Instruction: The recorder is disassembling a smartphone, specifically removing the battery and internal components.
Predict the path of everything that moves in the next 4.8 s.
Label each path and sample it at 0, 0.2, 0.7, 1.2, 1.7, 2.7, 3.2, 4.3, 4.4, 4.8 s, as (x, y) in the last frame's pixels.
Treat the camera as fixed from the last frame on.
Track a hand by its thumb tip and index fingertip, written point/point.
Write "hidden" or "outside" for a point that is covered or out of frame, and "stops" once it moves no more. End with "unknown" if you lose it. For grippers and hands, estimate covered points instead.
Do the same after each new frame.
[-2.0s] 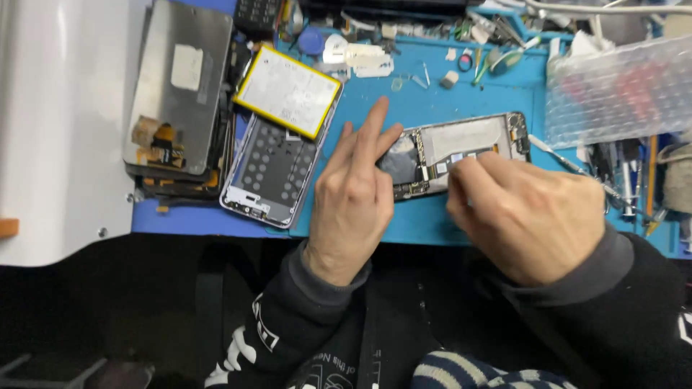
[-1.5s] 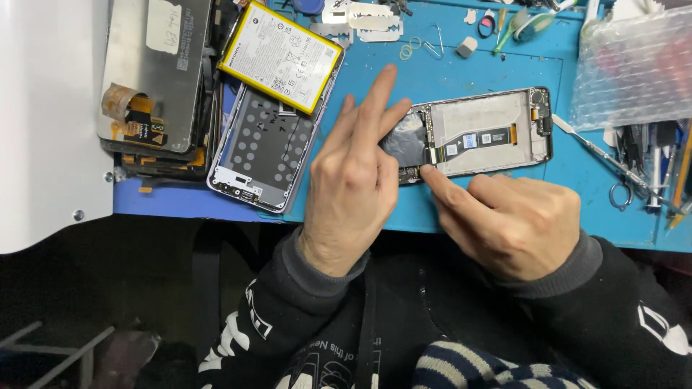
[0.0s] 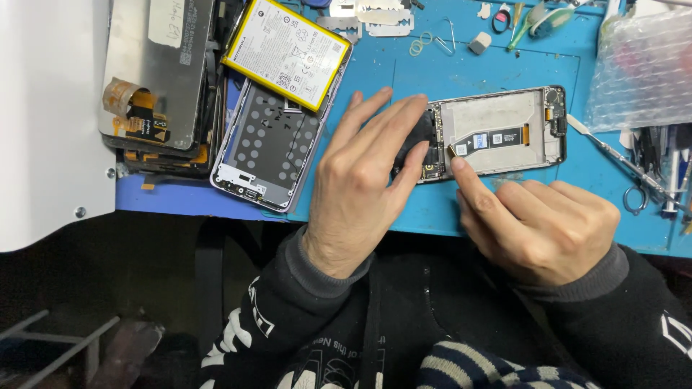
smartphone midframe with circuit board: (480, 134) (480, 134) (481, 132) (483, 131) (482, 124) (488, 133) (495, 130) (470, 150) (469, 150) (479, 158)
black display flex cable: (487, 140) (489, 141) (490, 139) (487, 138) (472, 138) (578, 132) (564, 135) (466, 159) stops
left hand: (420, 147)/(419, 99) (421, 147)/(419, 98) (421, 147)/(420, 98) (420, 147)/(419, 98) (421, 148)/(420, 96) (422, 149)/(423, 98) (444, 162)/(427, 86) (463, 198)/(460, 103) (463, 197)/(460, 102) (469, 200)/(458, 104)
right hand: (470, 191)/(451, 159) (474, 187)/(457, 153) (476, 190)/(465, 156) (480, 171)/(481, 155) (454, 156)/(473, 147) (634, 134)/(649, 135) (626, 140)/(632, 140) (578, 167)/(579, 142) (577, 162)/(559, 141) (585, 180)/(541, 142)

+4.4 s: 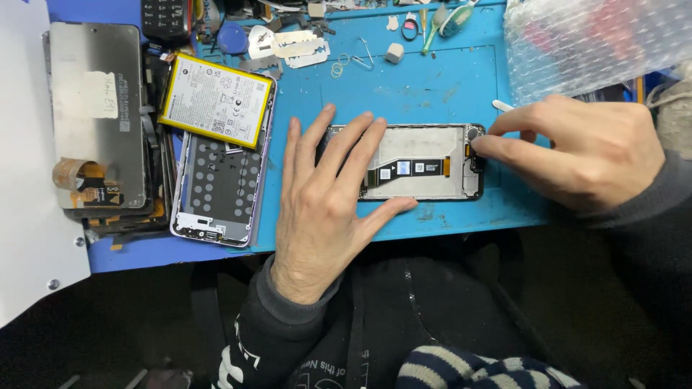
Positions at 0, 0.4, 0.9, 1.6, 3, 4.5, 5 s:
left hand: (410, 206)/(381, 122) (413, 208)/(377, 125) (411, 210)/(372, 118) (412, 213)/(373, 115) (413, 214)/(374, 106) (411, 208)/(369, 104) (411, 210)/(365, 104)
right hand: (511, 153)/(488, 137) (521, 168)/(469, 141) (516, 169)/(470, 148) (507, 181)/(471, 155) (502, 179)/(470, 161) (492, 179)/(485, 150) (476, 183)/(470, 158)

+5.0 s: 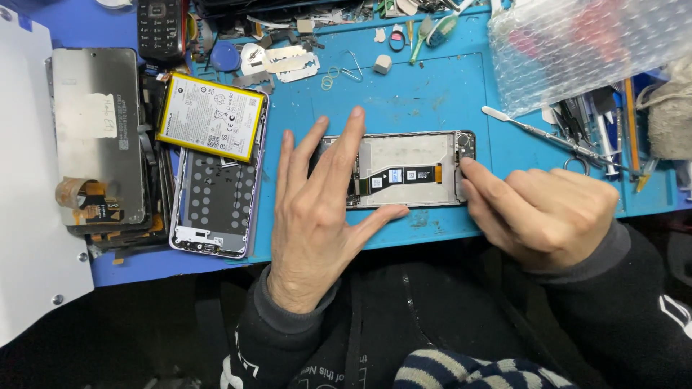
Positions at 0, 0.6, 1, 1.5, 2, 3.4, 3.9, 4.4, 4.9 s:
smartphone midframe with circuit board: (395, 170) (396, 172) (398, 174) (395, 173) (394, 175) (405, 189) (420, 164) (417, 155) (435, 176)
left hand: (407, 216)/(356, 113) (408, 218)/(354, 116) (409, 220)/(353, 119) (329, 182)/(238, 129) (305, 184)/(232, 139) (232, 292)/(235, 135) (294, 262)/(258, 133) (383, 231)/(277, 120) (389, 222)/(356, 147)
right hand: (470, 188)/(464, 163) (462, 190)/(452, 164) (475, 200)/(466, 183) (434, 214)/(434, 127) (426, 208)/(443, 129) (460, 232)/(532, 142) (467, 213)/(539, 124) (464, 196)/(497, 117) (480, 215)/(514, 124)

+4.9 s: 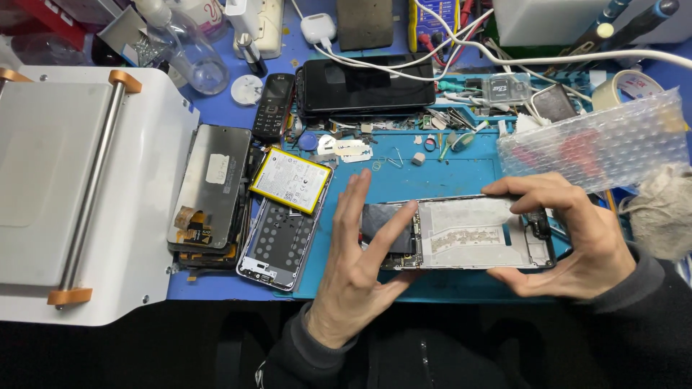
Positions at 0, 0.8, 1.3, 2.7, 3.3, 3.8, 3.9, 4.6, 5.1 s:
smartphone midframe with circuit board: (458, 233) (468, 218) (465, 223) (446, 227) (452, 243) (452, 238) (451, 231) (437, 211) (441, 203)
left hand: (417, 271)/(405, 201) (411, 257)/(394, 208) (412, 264)/(381, 203) (376, 250)/(408, 214) (390, 246)/(387, 231) (386, 246)/(382, 233) (386, 246)/(381, 233) (378, 226)/(376, 210) (355, 222)/(378, 206)
right hand: (494, 273)/(519, 202) (498, 254)/(535, 190) (496, 258)/(533, 196) (479, 265)/(527, 189) (516, 258)/(512, 212) (530, 229)/(512, 214) (522, 226)/(508, 212) (516, 219)/(522, 212) (516, 215)/(518, 204)

